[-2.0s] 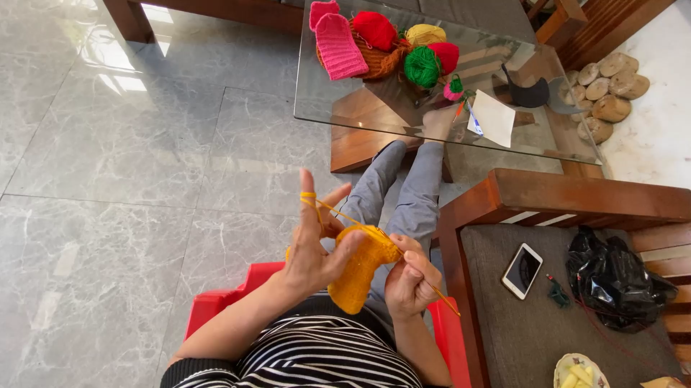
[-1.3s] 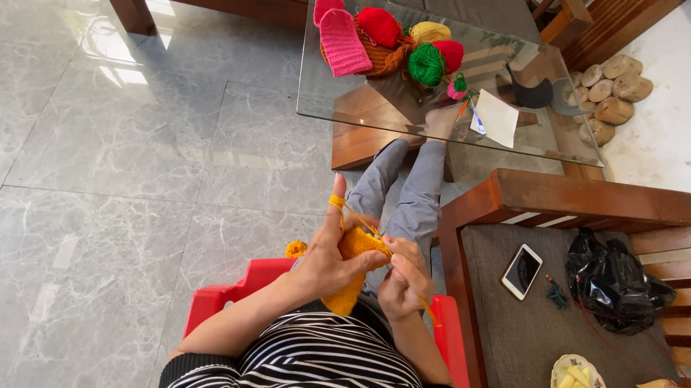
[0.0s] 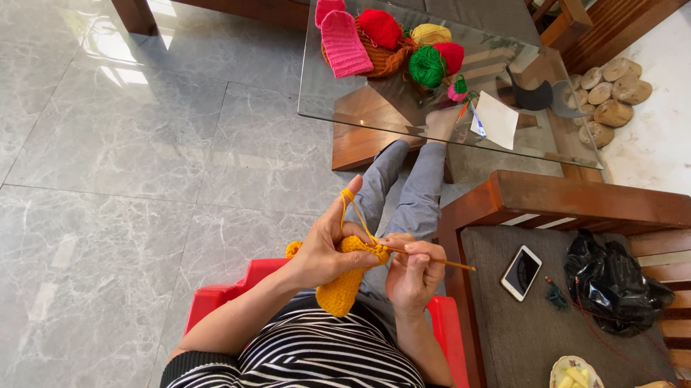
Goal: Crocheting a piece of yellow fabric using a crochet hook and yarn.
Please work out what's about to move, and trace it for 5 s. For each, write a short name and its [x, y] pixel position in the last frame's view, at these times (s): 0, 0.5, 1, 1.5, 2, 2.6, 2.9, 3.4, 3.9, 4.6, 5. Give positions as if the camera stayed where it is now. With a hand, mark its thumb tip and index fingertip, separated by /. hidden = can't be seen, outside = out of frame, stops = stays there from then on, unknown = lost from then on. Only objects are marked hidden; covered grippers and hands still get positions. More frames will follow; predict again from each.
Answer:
yellow crocheted fabric: [345, 277] [346, 277] [350, 260] [346, 279] [349, 279] [342, 281] [331, 284] [317, 292] [322, 292] [327, 293] [338, 284]
golden crochet hook: [424, 257] [405, 263] [401, 267] [413, 270] [416, 256] [423, 250] [423, 253] [424, 285] [427, 273] [422, 268] [423, 255]
left hand: [377, 264]/[357, 181] [374, 257]/[346, 178] [373, 249]/[326, 184] [376, 260]/[349, 180] [379, 255]/[354, 183] [377, 263]/[364, 188] [367, 266]/[369, 196] [350, 281]/[387, 229] [360, 275]/[379, 218] [355, 271]/[382, 239] [372, 273]/[383, 222]
right hand: [430, 257]/[410, 255] [399, 269]/[393, 257] [389, 260]/[386, 248] [406, 270]/[395, 261] [410, 254]/[400, 247] [430, 249]/[412, 248] [432, 254]/[416, 253] [420, 286]/[407, 285] [428, 272]/[413, 269] [428, 266]/[411, 267] [426, 252]/[412, 257]

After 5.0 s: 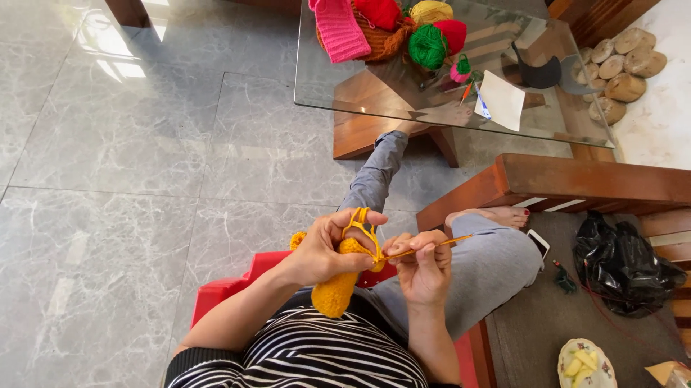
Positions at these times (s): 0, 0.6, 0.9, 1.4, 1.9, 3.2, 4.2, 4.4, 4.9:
yellow crocheted fabric: [339, 280] [350, 278] [352, 280] [351, 277] [347, 281] [331, 283] [318, 280] [319, 281] [345, 281]
golden crochet hook: [425, 248] [418, 254] [410, 267] [403, 248] [385, 261] [415, 307] [400, 304] [415, 288] [409, 253]
left hand: [373, 268]/[383, 215] [377, 256]/[362, 187] [382, 260]/[370, 192] [377, 252]/[350, 184] [373, 246]/[343, 181] [363, 256]/[383, 210] [351, 252]/[366, 225] [356, 254]/[367, 230] [376, 266]/[378, 206]
right hand: [428, 245]/[414, 250] [409, 256]/[398, 246] [400, 264]/[394, 253] [395, 247]/[383, 238] [376, 250]/[373, 242] [404, 301]/[400, 287] [388, 299]/[384, 287] [411, 282]/[401, 277] [411, 255]/[392, 249]

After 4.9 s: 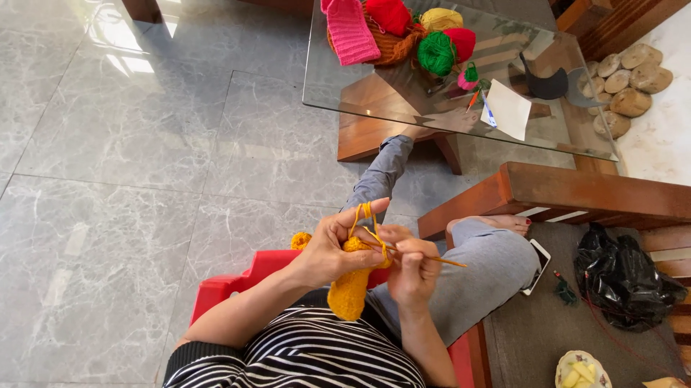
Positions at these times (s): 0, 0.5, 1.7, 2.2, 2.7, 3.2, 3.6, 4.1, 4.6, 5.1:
yellow crocheted fabric: [352, 280] [369, 270] [363, 277] [369, 270] [359, 281] [358, 278] [364, 281] [358, 283] [351, 278] [348, 280]
golden crochet hook: [417, 254] [422, 240] [433, 247] [434, 267] [415, 273] [437, 262] [412, 263] [412, 267] [427, 275] [430, 279]
left hand: [384, 266]/[388, 206] [372, 247]/[370, 225] [380, 255]/[387, 201] [373, 244]/[383, 207] [382, 258]/[384, 203] [380, 252]/[384, 213] [390, 256]/[390, 209] [386, 261]/[388, 212] [375, 247]/[384, 226] [374, 252]/[385, 237]
right hand: [418, 256]/[399, 250] [425, 233]/[410, 239] [444, 245]/[430, 245] [428, 262]/[417, 257] [404, 263]/[396, 253] [445, 262]/[430, 262] [400, 253]/[393, 248] [402, 262]/[393, 252] [431, 275]/[419, 268] [426, 276]/[421, 266]

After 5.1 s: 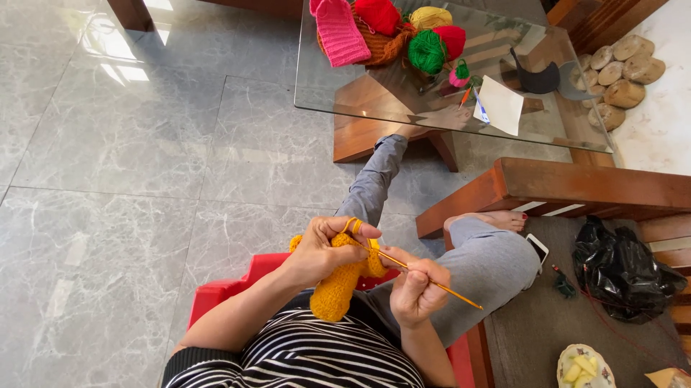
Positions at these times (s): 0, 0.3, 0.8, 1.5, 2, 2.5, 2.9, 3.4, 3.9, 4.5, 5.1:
yellow crocheted fabric: [341, 280] [340, 281] [353, 278] [344, 279] [353, 281] [357, 279] [357, 281] [355, 278] [355, 279] [345, 276] [352, 281]
golden crochet hook: [423, 276] [427, 256] [427, 261] [427, 275] [421, 256] [415, 267] [411, 269] [427, 267] [427, 278] [422, 284] [417, 289]
left hand: [367, 251]/[378, 236] [367, 255]/[373, 245] [377, 253]/[376, 219] [367, 248]/[369, 236] [380, 257]/[377, 234] [383, 258]/[364, 187] [382, 261]/[369, 190] [377, 252]/[362, 183] [373, 249]/[363, 186] [364, 240]/[364, 191] [374, 252]/[356, 179]
right hand: [419, 273]/[414, 263] [430, 254]/[418, 253] [428, 258]/[417, 255] [422, 273]/[415, 264] [418, 251]/[405, 251] [407, 259]/[401, 252] [400, 258]/[397, 251] [427, 264]/[417, 254] [419, 271]/[417, 262] [415, 278]/[410, 272] [407, 278]/[405, 269]

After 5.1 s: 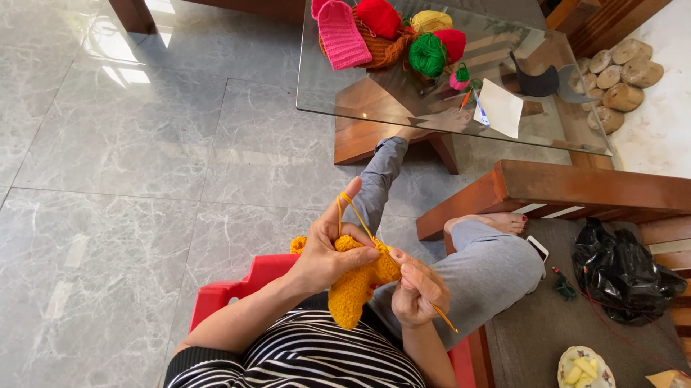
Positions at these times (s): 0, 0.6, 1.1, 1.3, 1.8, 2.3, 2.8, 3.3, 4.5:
golden crochet hook: [419, 290] [412, 286] [404, 276] [399, 282] [416, 286] [412, 289] [417, 294] [413, 300] [410, 301]
left hand: [376, 253]/[358, 181] [378, 263]/[366, 188] [376, 251]/[350, 182] [378, 258]/[367, 189] [370, 250]/[358, 182] [365, 245]/[360, 188] [362, 250]/[373, 206] [368, 251]/[371, 204] [370, 251]/[372, 219]
right hand: [409, 279]/[406, 270] [400, 278]/[395, 271] [389, 267]/[388, 253] [395, 273]/[392, 267] [405, 276]/[401, 268] [403, 282]/[401, 270] [412, 288]/[407, 279] [405, 294]/[402, 281] [406, 286]/[400, 284]

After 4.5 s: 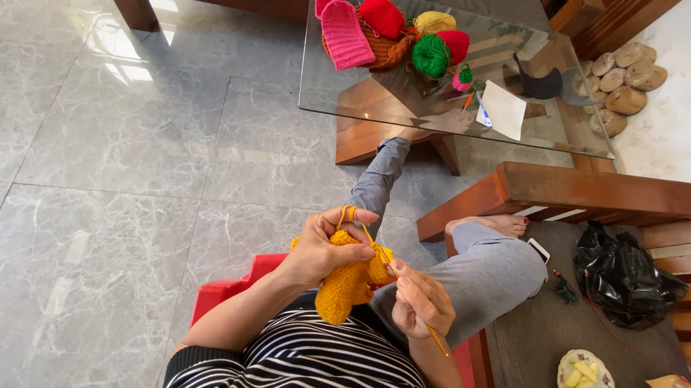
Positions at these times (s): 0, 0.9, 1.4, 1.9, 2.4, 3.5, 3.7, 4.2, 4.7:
yellow crocheted fabric: [344, 279] [341, 280] [332, 281] [350, 281] [335, 267] [306, 235] [312, 234] [335, 245] [346, 244]
golden crochet hook: [412, 302] [433, 282] [423, 294] [413, 260] [360, 239] [322, 237] [326, 228] [335, 232] [320, 210]
left hand: [373, 251]/[375, 219] [375, 258]/[381, 223] [359, 257]/[374, 228] [382, 266]/[384, 212] [347, 221]/[353, 223] [314, 219]/[321, 223] [315, 212]/[321, 213] [325, 217]/[330, 218] [306, 200]/[309, 200]
right hand: [408, 286]/[402, 284] [426, 277]/[421, 272] [417, 288]/[411, 287] [412, 259]/[400, 253] [340, 232]/[343, 224] [379, 198]/[379, 198] [396, 215]/[394, 213] [364, 216]/[351, 212] [416, 269]/[420, 262]

